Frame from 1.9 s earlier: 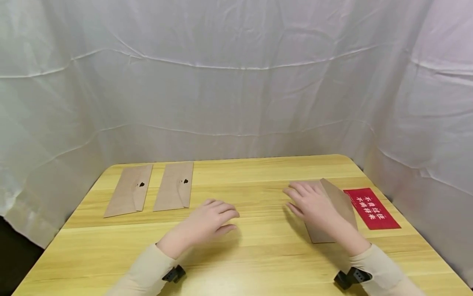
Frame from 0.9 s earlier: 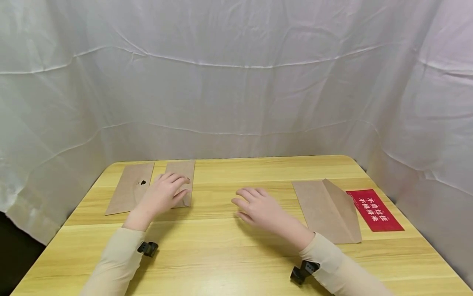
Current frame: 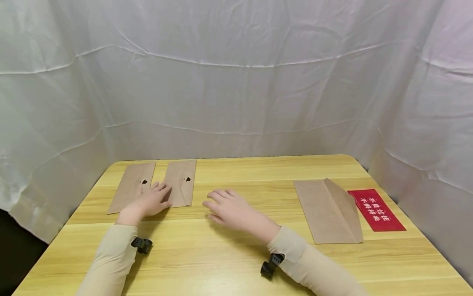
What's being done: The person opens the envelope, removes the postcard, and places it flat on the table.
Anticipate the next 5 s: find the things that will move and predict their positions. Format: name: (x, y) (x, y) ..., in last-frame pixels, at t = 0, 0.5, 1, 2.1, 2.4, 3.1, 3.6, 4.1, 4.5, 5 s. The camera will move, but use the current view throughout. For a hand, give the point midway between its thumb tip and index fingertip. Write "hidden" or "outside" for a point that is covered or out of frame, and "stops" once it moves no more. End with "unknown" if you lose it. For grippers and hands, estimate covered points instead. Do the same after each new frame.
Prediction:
brown paper envelope with heart clasp: (178, 183) (180, 184) (189, 188) (207, 201) (215, 207) (232, 214) (237, 215) stops
left hand: (174, 194) (177, 198) (186, 202) (200, 212) (207, 217) (223, 225) (231, 227) stops
right hand: (207, 210) (200, 211) (204, 213) (224, 229) (233, 237) (250, 243) (258, 244) (258, 238) (249, 221) (240, 211)

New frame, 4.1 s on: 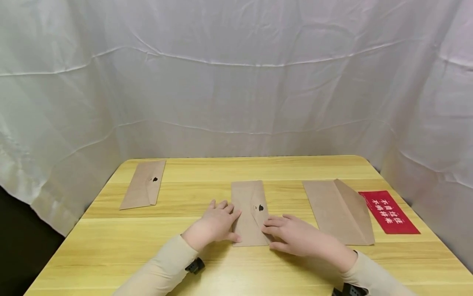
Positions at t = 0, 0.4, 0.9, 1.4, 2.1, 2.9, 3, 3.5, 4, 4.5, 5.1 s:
right hand: (267, 237) (258, 220) (249, 210) (248, 208) unknown

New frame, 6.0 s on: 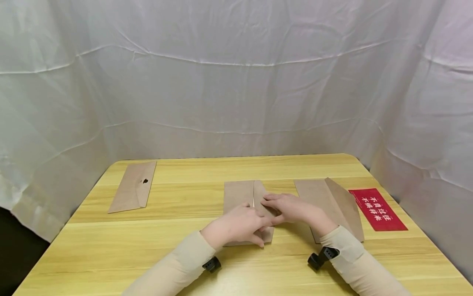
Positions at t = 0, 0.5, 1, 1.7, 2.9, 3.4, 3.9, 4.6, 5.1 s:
white postcard with dark text: hidden (252, 202) (252, 202) hidden (254, 205) (259, 208) stops
left hand: (268, 238) (257, 238) stops
right hand: (266, 212) (266, 212) (266, 212) (259, 213) (261, 212) (270, 210) (266, 204) (258, 195) (259, 194)

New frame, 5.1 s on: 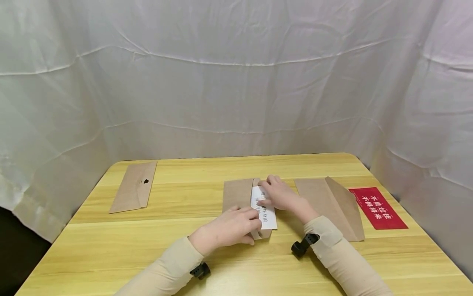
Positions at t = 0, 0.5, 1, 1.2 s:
white postcard with dark text: (262, 207) (268, 207) (274, 205) (275, 204)
right hand: (259, 194) (266, 193) (273, 192) (273, 191)

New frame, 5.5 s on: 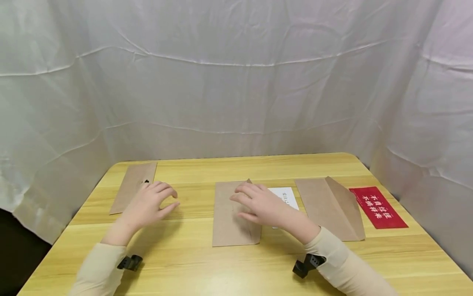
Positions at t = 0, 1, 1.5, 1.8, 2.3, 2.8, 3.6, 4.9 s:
brown paper envelope with heart clasp: (133, 187) (133, 187) (135, 187) (135, 188) (141, 192) (149, 201) (158, 211) (161, 215)
left hand: (179, 201) (134, 191) (124, 203) (124, 205) (129, 211) (135, 222) (146, 228) (151, 226)
right hand: (236, 206) (198, 234) (181, 226) (173, 223) (161, 228) (159, 233) unknown

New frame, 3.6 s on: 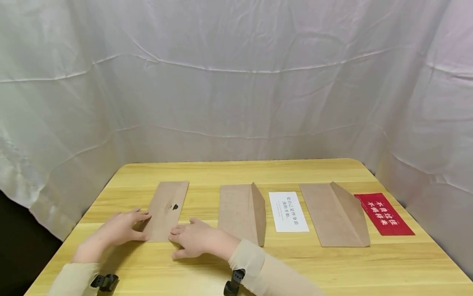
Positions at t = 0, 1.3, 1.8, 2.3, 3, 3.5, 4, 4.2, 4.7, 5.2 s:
left hand: (152, 227) (158, 226) (155, 225) (155, 226) (155, 226) (155, 226) (155, 226) (155, 226) (167, 222) (178, 223)

